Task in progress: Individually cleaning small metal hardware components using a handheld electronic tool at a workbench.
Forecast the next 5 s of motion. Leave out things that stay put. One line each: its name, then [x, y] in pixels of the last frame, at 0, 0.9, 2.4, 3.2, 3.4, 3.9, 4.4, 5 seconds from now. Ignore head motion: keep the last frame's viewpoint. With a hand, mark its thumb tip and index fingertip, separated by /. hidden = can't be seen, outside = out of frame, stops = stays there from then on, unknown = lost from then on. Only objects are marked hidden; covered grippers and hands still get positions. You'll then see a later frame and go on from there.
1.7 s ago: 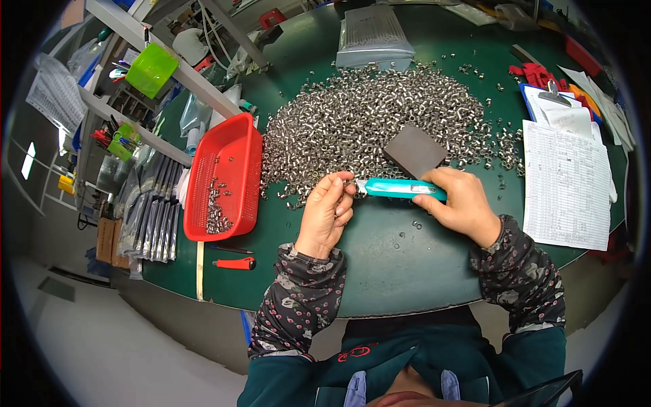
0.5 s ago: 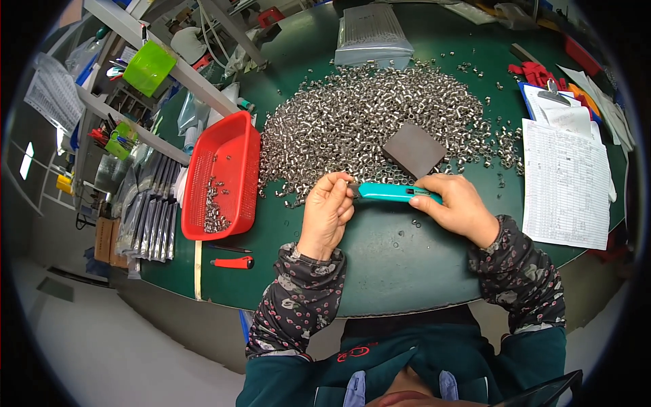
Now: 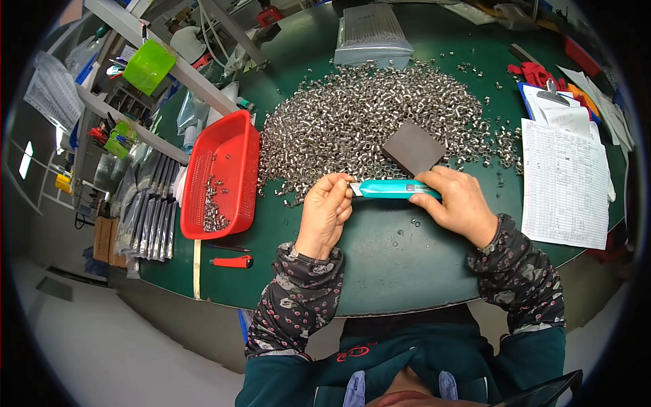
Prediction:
small metal ring: [349, 184] [349, 184] [349, 188] [348, 190] [347, 190] [346, 190] [348, 192] [351, 198]
left hand: [341, 180]/[349, 178] [341, 180]/[351, 180] [340, 177]/[349, 182] [339, 176]/[348, 187] [339, 176]/[347, 187] [336, 175]/[347, 189] [340, 176]/[347, 194] [347, 180]/[346, 201]

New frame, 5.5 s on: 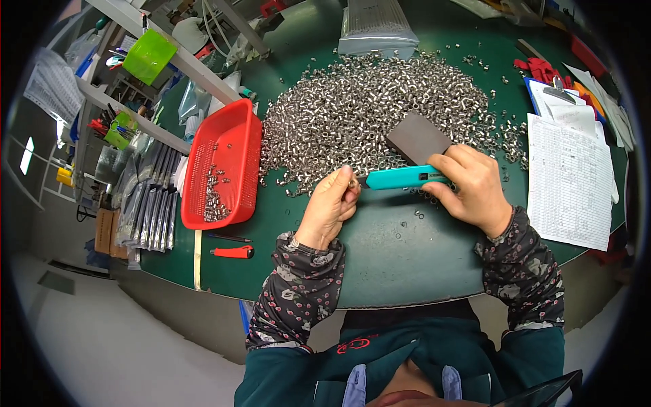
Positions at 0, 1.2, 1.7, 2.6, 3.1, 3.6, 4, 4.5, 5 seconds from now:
teal utility knife: [404, 177] [402, 183] [407, 168] [421, 143] [425, 139] [422, 143] [411, 162] [404, 178] [402, 182]
small metal ring: hidden hidden hidden hidden [432, 202] [388, 169] [350, 163] [353, 166] [354, 171]
left hand: [346, 168]/[354, 185] [342, 172]/[350, 170] [336, 165]/[351, 173] [345, 171]/[352, 176] [426, 208]/[427, 200] [384, 172]/[387, 170] [343, 164]/[349, 158] [341, 163]/[349, 161] [341, 164]/[352, 166]
right hand: [431, 188]/[436, 169] [421, 194]/[426, 181] [430, 184]/[436, 167] [438, 162]/[446, 144] [440, 158]/[448, 141] [437, 161]/[445, 147] [429, 176]/[435, 162] [421, 190]/[427, 178] [420, 194]/[426, 183]

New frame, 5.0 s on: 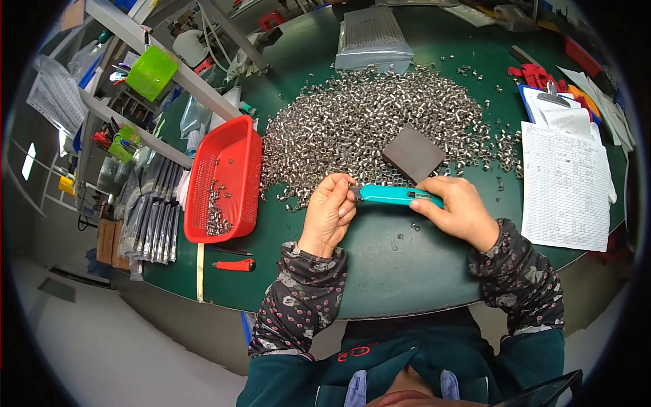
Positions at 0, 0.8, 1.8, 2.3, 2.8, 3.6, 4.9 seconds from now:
small metal ring: [351, 186] [350, 190] [362, 203] [368, 206] [354, 184] stops
left hand: [338, 179]/[349, 181] [340, 178]/[350, 187] [360, 194]/[358, 206] [366, 195]/[362, 210] [342, 181]/[349, 178] [345, 183]/[354, 184] [342, 181]/[353, 183]
right hand: [416, 207]/[422, 196] [420, 205]/[425, 188] [430, 203]/[432, 183] [435, 194]/[436, 180] [421, 200]/[428, 188] stops

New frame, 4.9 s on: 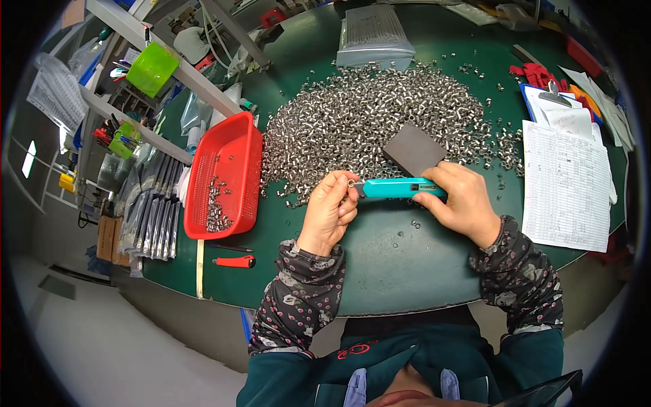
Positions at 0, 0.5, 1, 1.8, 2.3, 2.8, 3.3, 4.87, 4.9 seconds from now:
teal utility knife: [400, 188] [429, 142] [431, 132] [423, 137] [406, 175] [399, 191] [399, 189] [401, 194] [401, 195]
small metal ring: hidden hidden hidden [420, 204] [351, 176] [351, 181] [351, 184] [363, 201] [363, 202]
left hand: [342, 178]/[353, 179] [217, 165]/[221, 174] [220, 172]/[221, 167] [416, 206]/[415, 197] [345, 178]/[349, 169] [339, 176]/[348, 175] [339, 175]/[350, 180] [359, 195]/[357, 203] [359, 195]/[358, 203]
right hand: [422, 197]/[430, 183] [443, 159]/[451, 147] [443, 149]/[448, 140] [438, 154]/[444, 142] [423, 187]/[428, 173] [419, 201]/[420, 187] [420, 200]/[422, 183] [432, 199]/[431, 179] [433, 199]/[430, 179]

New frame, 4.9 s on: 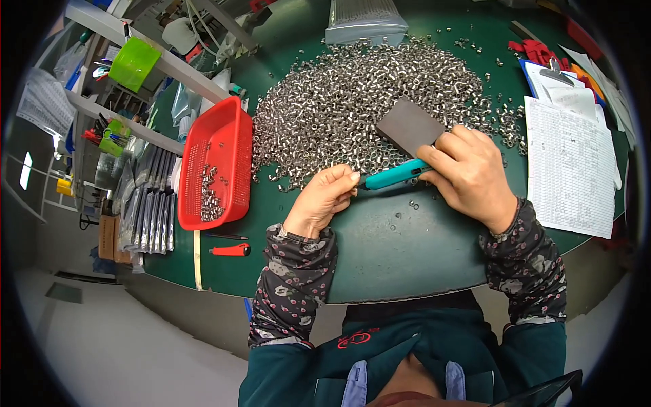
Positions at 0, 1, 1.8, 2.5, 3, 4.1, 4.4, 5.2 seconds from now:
teal utility knife: [398, 174] [399, 166] [396, 168] [400, 152] [394, 210] [397, 169] [419, 123] [412, 129]
small metal ring: [358, 182] [345, 160] [345, 164] [339, 160] [327, 155] [345, 161] hidden hidden
left hand: [354, 176]/[353, 184] [334, 158]/[338, 154] [337, 161]/[343, 158] [327, 155]/[341, 160] [315, 150]/[331, 158] [348, 166]/[346, 155] [342, 165]/[343, 158] [371, 161]/[372, 157]
right hand: [432, 178]/[428, 157] [419, 177]/[424, 162] [418, 178]/[421, 165] [426, 167]/[431, 150] [419, 206]/[421, 188] [418, 179]/[425, 164] [433, 142]/[435, 132] [429, 147]/[432, 136]

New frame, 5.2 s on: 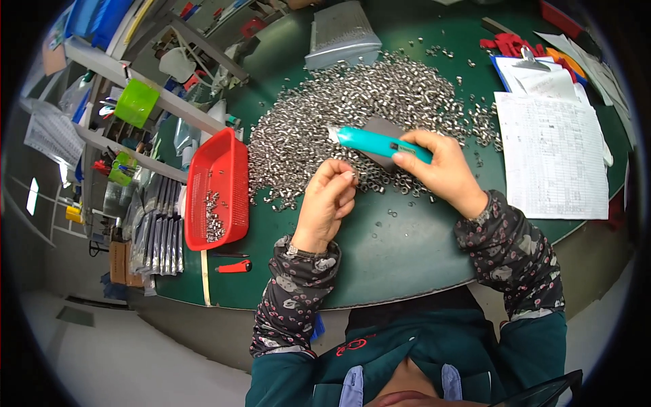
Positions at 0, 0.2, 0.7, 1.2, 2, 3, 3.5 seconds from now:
teal utility knife: [380, 144] [377, 163] [370, 184] stops
small metal ring: [353, 174] [319, 178] [325, 179] [327, 182] [326, 186] [336, 198] [342, 199]
left hand: [348, 178]/[348, 174] [312, 178]/[317, 173] [312, 177]/[321, 174] [316, 178]/[325, 177] [315, 177]/[325, 183] [331, 188]/[330, 201] [337, 189]/[337, 204]
right hand: [397, 159]/[402, 148] [392, 175]/[398, 163] [387, 192]/[390, 180] [390, 191]/[394, 177] [394, 191]/[394, 174] [400, 190]/[397, 171] [403, 183]/[399, 167]

